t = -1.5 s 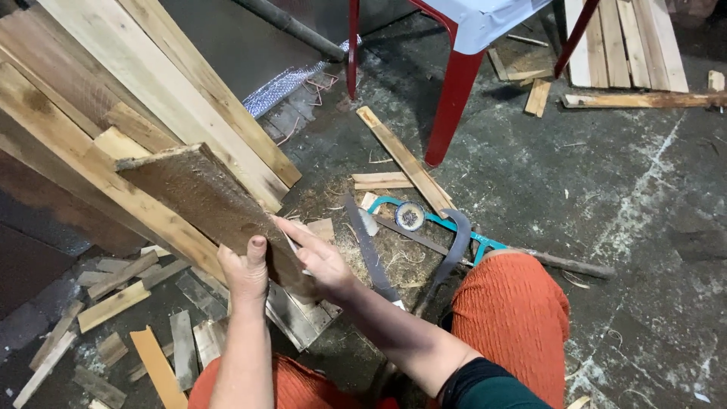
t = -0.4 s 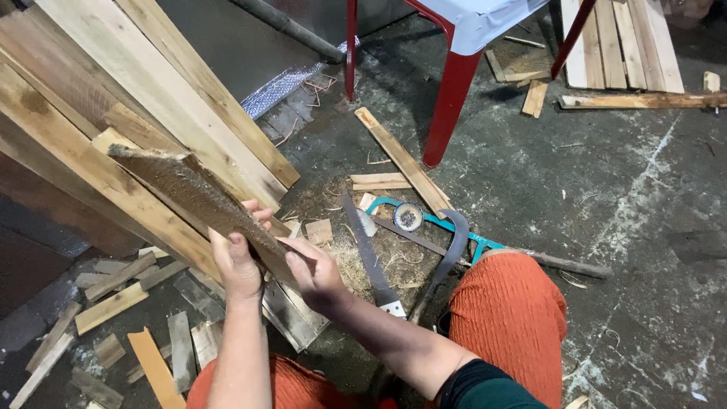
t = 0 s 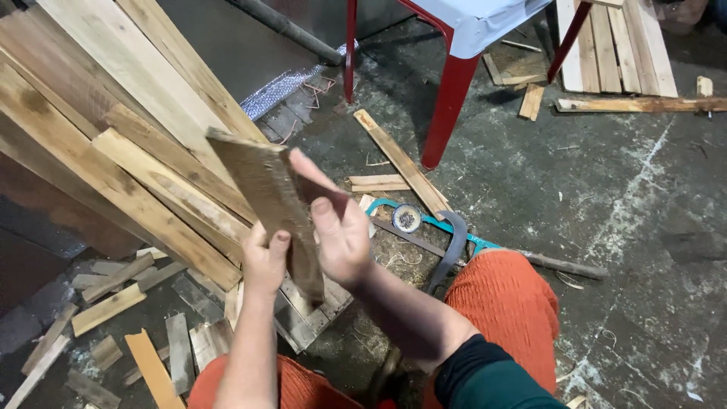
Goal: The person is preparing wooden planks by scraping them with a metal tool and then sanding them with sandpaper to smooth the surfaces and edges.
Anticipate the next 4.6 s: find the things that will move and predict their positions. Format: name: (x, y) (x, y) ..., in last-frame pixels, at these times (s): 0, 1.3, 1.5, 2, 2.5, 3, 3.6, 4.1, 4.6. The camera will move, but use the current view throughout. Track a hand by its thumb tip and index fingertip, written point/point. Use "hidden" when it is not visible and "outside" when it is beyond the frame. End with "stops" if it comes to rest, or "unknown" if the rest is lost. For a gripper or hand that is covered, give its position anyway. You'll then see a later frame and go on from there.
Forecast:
brown wooden plank: (276, 210) (245, 210) (252, 210) (239, 209) (238, 200) (171, 180) (202, 197) (190, 198) (194, 201)
sandpaper sheet: (316, 193) (294, 233) (299, 225) (287, 221) (284, 191) (200, 204) (247, 216) (221, 198) (264, 235)
left hand: (284, 231)/(288, 222) (257, 232)/(273, 212) (266, 235)/(268, 217) (249, 235)/(257, 238) (252, 223)/(256, 222) (213, 256)/(245, 214) (212, 263)/(227, 199) (209, 265)/(228, 202) (220, 241)/(213, 192)
right hand: (307, 201)/(287, 161) (306, 249)/(291, 239) (307, 237)/(288, 230) (306, 233)/(285, 228) (302, 199)/(286, 167) (212, 263)/(191, 217) (261, 248)/(237, 218) (233, 264)/(216, 204) (277, 257)/(255, 238)

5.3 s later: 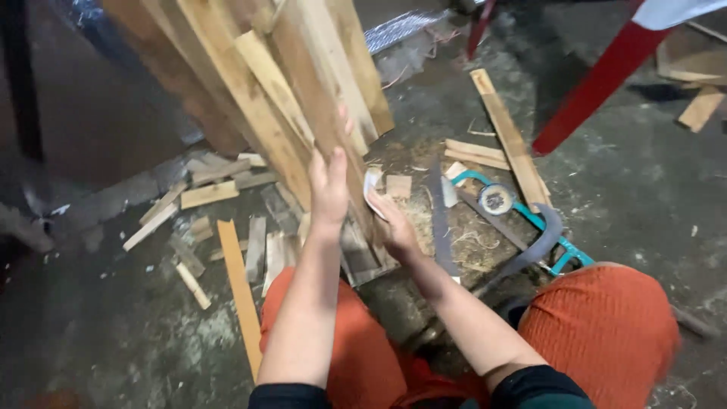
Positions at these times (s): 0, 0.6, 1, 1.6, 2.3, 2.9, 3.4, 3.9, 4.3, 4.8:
brown wooden plank: (324, 114) (309, 123) (252, 138) (219, 159) (209, 173) (260, 143) (293, 132) (325, 128) (342, 118) (297, 129)
sandpaper sheet: (373, 191) (378, 218) (359, 186) (345, 199) (390, 195) (368, 185) (359, 179) (377, 191) (390, 209) (385, 185)
left hand: (339, 149)/(332, 111) (325, 135)/(342, 132) (261, 144)/(287, 120) (202, 156)/(232, 128) (167, 162)/(196, 136) (254, 144)/(269, 129) (293, 148)/(301, 134) (338, 143)/(343, 133) (374, 154)/(366, 144) (330, 143)/(341, 132)
right hand: (374, 214)/(366, 194) (377, 232)/(371, 218) (362, 207)/(353, 189) (356, 217)/(344, 199) (392, 216)/(383, 200) (373, 206)/(361, 184) (370, 202)/(355, 181) (382, 204)/(372, 183) (391, 229)/(389, 209) (378, 209)/(373, 189)

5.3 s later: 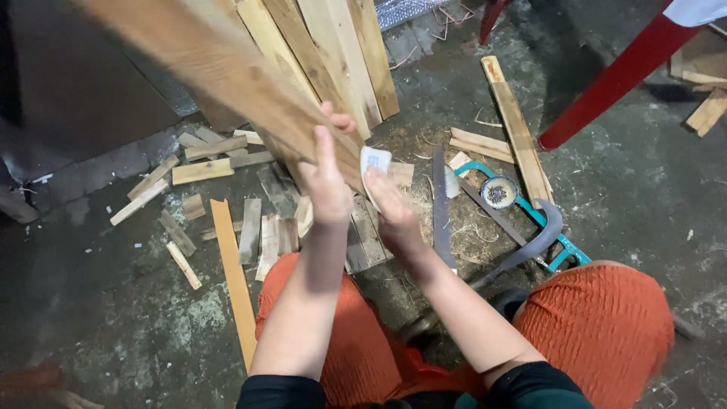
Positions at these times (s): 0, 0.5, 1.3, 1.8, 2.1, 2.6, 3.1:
brown wooden plank: (284, 111) (231, 140) (251, 123) (323, 106) (354, 100) (298, 124) (293, 109)
sandpaper sheet: (374, 170) (414, 169) (371, 175) (397, 186) (396, 144) (349, 175) (364, 211)
left hand: (313, 122)/(321, 99) (208, 133)/(233, 104) (270, 125)/(286, 103) (358, 127)/(348, 110) (365, 122)/(357, 125) (275, 131)/(300, 96) (318, 116)/(307, 93)
right hand: (383, 191)/(366, 171) (410, 187)/(403, 158) (372, 191)/(360, 170) (400, 195)/(396, 181) (400, 159)/(389, 129) (359, 197)/(345, 175) (363, 228)/(357, 215)

